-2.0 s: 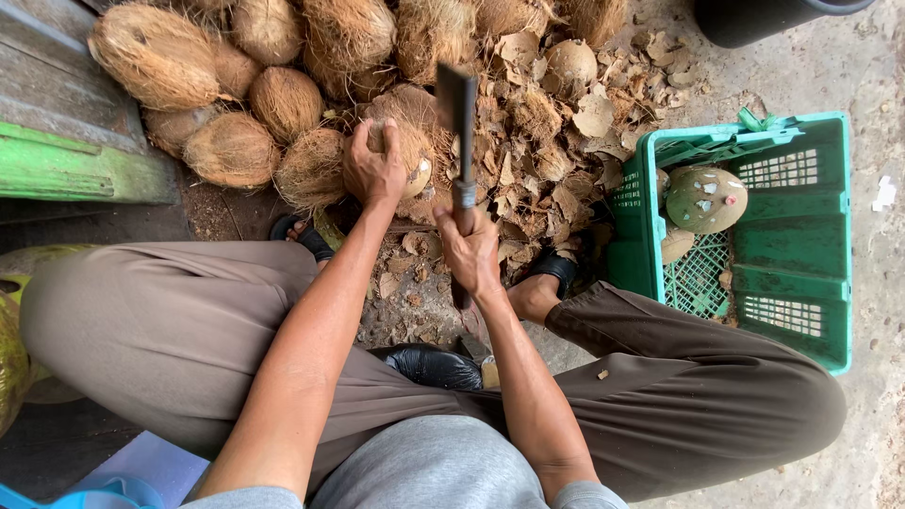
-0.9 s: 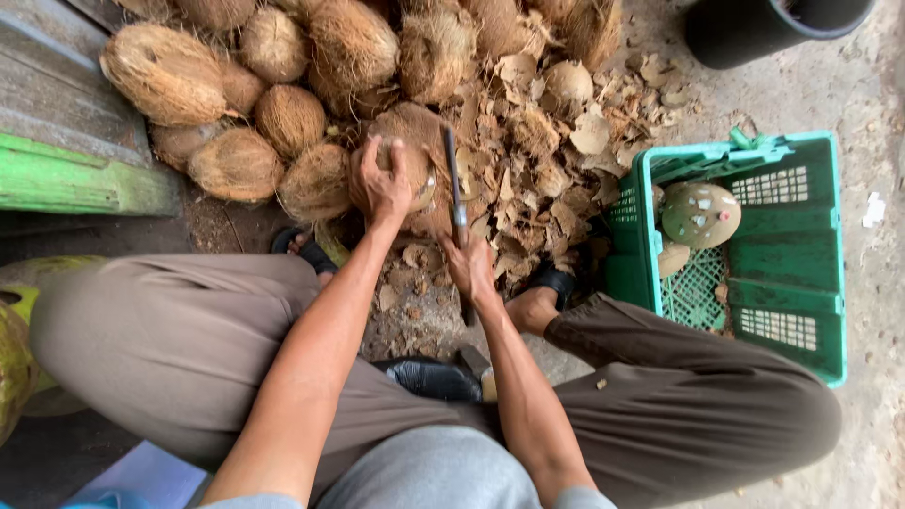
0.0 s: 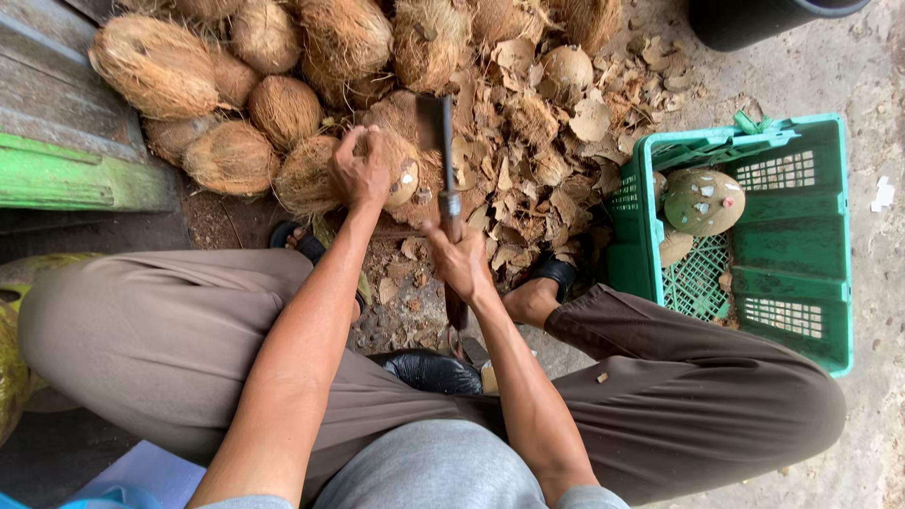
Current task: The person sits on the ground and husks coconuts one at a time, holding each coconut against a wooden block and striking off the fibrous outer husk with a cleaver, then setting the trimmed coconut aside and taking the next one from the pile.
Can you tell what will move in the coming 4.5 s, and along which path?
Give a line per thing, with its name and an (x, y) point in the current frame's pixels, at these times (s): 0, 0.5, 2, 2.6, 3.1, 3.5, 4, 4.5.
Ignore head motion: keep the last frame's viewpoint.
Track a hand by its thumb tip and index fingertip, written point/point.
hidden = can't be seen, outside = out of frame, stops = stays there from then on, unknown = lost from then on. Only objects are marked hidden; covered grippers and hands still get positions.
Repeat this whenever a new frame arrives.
cleaver with wooden handle: (450, 205) (449, 192) (485, 188) (462, 206) (475, 196) (483, 199) (458, 219) (460, 212)
partly shelled pale coconut: (387, 167) (388, 166) (401, 169) (405, 165) (409, 162) (409, 164) (403, 169) (400, 166)
left hand: (378, 128)/(369, 132) (378, 132)/(366, 132) (388, 128)/(372, 129) (397, 118)/(372, 114) (407, 131)/(381, 123) (407, 129)/(381, 121) (392, 126)/(382, 131) (397, 124)/(384, 128)
right hand: (429, 226)/(435, 247) (426, 229)/(430, 240) (458, 214)/(462, 233) (441, 223)/(458, 245) (455, 222)/(463, 236) (460, 219)/(466, 241) (441, 235)/(449, 240) (437, 219)/(452, 246)

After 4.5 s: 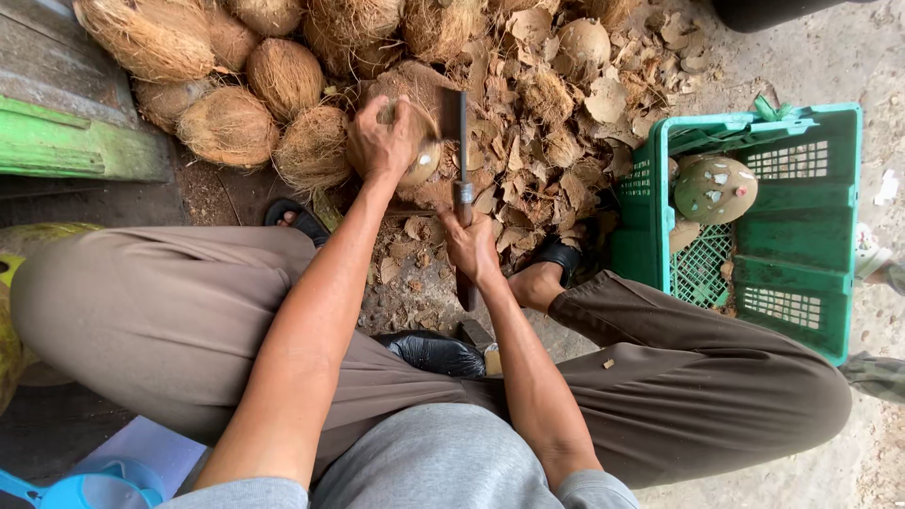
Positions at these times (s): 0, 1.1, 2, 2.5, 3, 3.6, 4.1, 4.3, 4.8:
cleaver with wooden handle: (465, 195) (475, 175) (450, 207) (472, 196) (461, 195) (471, 180) (495, 170) (455, 194) (480, 183)
left hand: (402, 100)/(388, 103) (394, 91)/(378, 95) (395, 106)/(374, 106) (397, 104)/(344, 96) (393, 106)/(377, 115) (390, 108)/(383, 125) (396, 108)/(383, 118) stops
right hand: (441, 201)/(455, 230) (452, 195)/(457, 216) (430, 220)/(436, 241) (452, 212)/(461, 219) (440, 214)/(445, 230) (449, 211)/(450, 217) (459, 200)/(461, 231) (436, 219)/(447, 240) (454, 213)/(454, 213)

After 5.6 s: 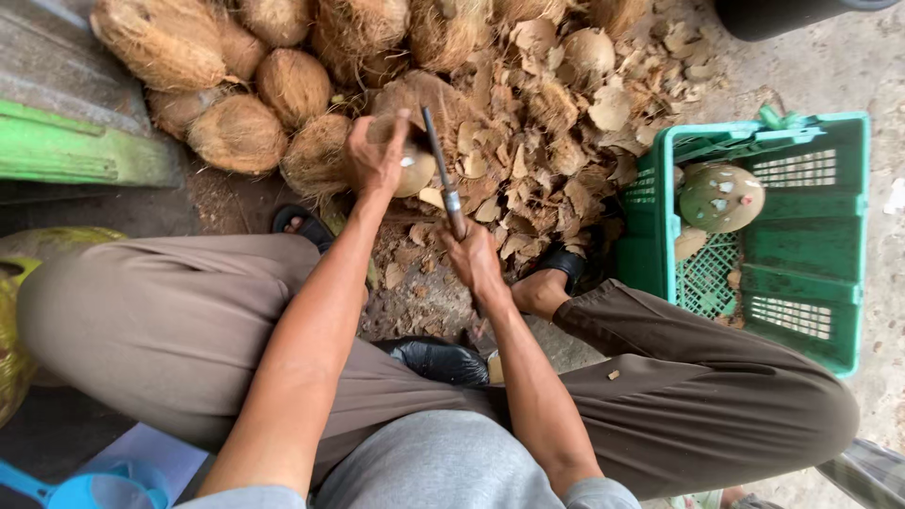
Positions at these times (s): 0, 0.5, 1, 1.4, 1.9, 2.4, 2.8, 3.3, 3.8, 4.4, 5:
cleaver with wooden handle: (451, 202) (461, 201) (482, 185) (444, 215) (564, 172) (499, 185) (472, 193) (495, 169) (522, 165) (453, 191) (468, 191)
left hand: (404, 117)/(382, 127) (394, 120)/(374, 112) (402, 118)/(372, 125) (375, 111)/(334, 133) (410, 123)/(371, 112) (415, 129)/(387, 107) (398, 101)/(398, 113) (395, 98)/(395, 106) (396, 95)/(397, 116) (391, 101)/(393, 115) (405, 100)/(401, 122)
right hand: (443, 229)/(443, 243) (446, 221)/(458, 244) (460, 208)/(465, 232) (423, 235)/(429, 253) (536, 189)/(536, 209) (481, 212)/(488, 220) (457, 216)/(466, 233) (464, 201)/(471, 223) (479, 192)/(479, 215) (437, 211)/(443, 226) (450, 204)/(458, 219)

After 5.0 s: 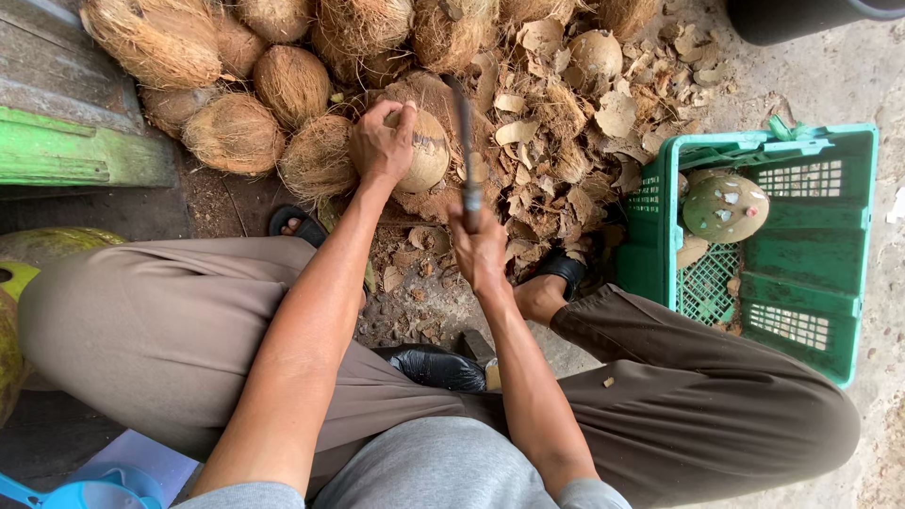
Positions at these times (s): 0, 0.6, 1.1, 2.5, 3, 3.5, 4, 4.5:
cleaver with wooden handle: (471, 195) (466, 198) (474, 193) (439, 215) (504, 188) (459, 198) (458, 199) (450, 197)
partly shelled pale coconut: (412, 151) (397, 155) (408, 149) (391, 154) (392, 162) (400, 155) stops
left hand: (408, 99)/(403, 121) (402, 125)/(384, 114) (410, 106)/(388, 114) (376, 110)/(368, 115) (415, 139)/(387, 122) (397, 90)/(393, 110) (395, 105)/(399, 121) (391, 111)/(385, 121)
right hand: (453, 208)/(460, 223) (448, 213)/(460, 236) (452, 211)/(460, 231) (414, 229)/(420, 248) (479, 202)/(482, 214) (444, 214)/(458, 237) (443, 214)/(455, 237) (442, 217)/(448, 236)

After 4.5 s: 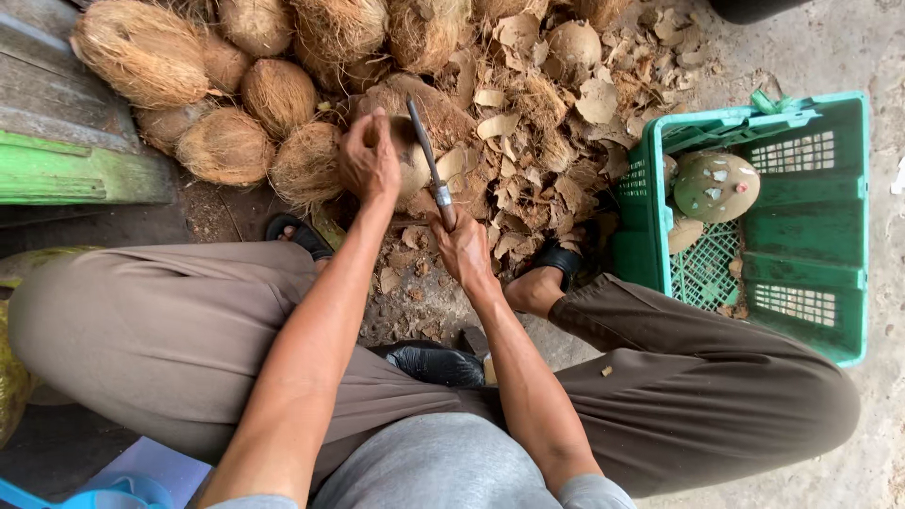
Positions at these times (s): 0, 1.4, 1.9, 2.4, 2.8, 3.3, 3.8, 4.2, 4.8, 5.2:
cleaver with wooden handle: (441, 195) (473, 184) (449, 201) (436, 197) (472, 182) (473, 180) (470, 200) (492, 175) (449, 203) (467, 189)
left hand: (378, 115)/(374, 126) (376, 119)/(377, 124) (368, 124)/(370, 125) (378, 127)/(358, 126) (385, 139)/(365, 127) (383, 140)/(364, 125) (409, 142)/(364, 114) (394, 124)/(374, 121) (394, 121)/(373, 122) (382, 118)/(367, 123)
right hand: (435, 216)/(443, 234) (442, 204)/(447, 228) (432, 219)/(435, 235) (423, 228)/(426, 241) (441, 208)/(446, 224) (439, 208)/(446, 229) (455, 219)/(461, 231) (469, 198)/(477, 217) (436, 217)/(444, 239) (436, 209)/(440, 226)

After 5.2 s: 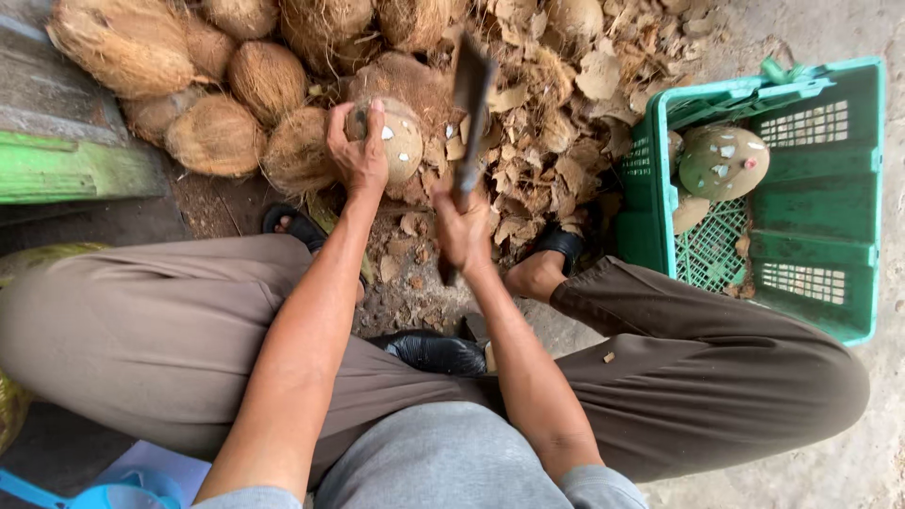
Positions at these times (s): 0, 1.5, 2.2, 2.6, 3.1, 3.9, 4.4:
cleaver with wooden handle: (465, 173) (467, 169) (451, 185) (444, 180) (446, 192) (440, 182) (451, 189)
left hand: (375, 101)/(361, 107) (392, 86)/(377, 94) (388, 92)/(379, 106) (386, 91)/(373, 106) (374, 89)/(376, 107) (367, 96)/(367, 108) (369, 98)/(366, 102)
right hand: (434, 194)/(439, 211) (448, 194)/(458, 216) (433, 196)/(440, 217) (423, 200)/(435, 226) (424, 198)/(429, 207) (425, 192)/(436, 216) (436, 201)/(441, 221)

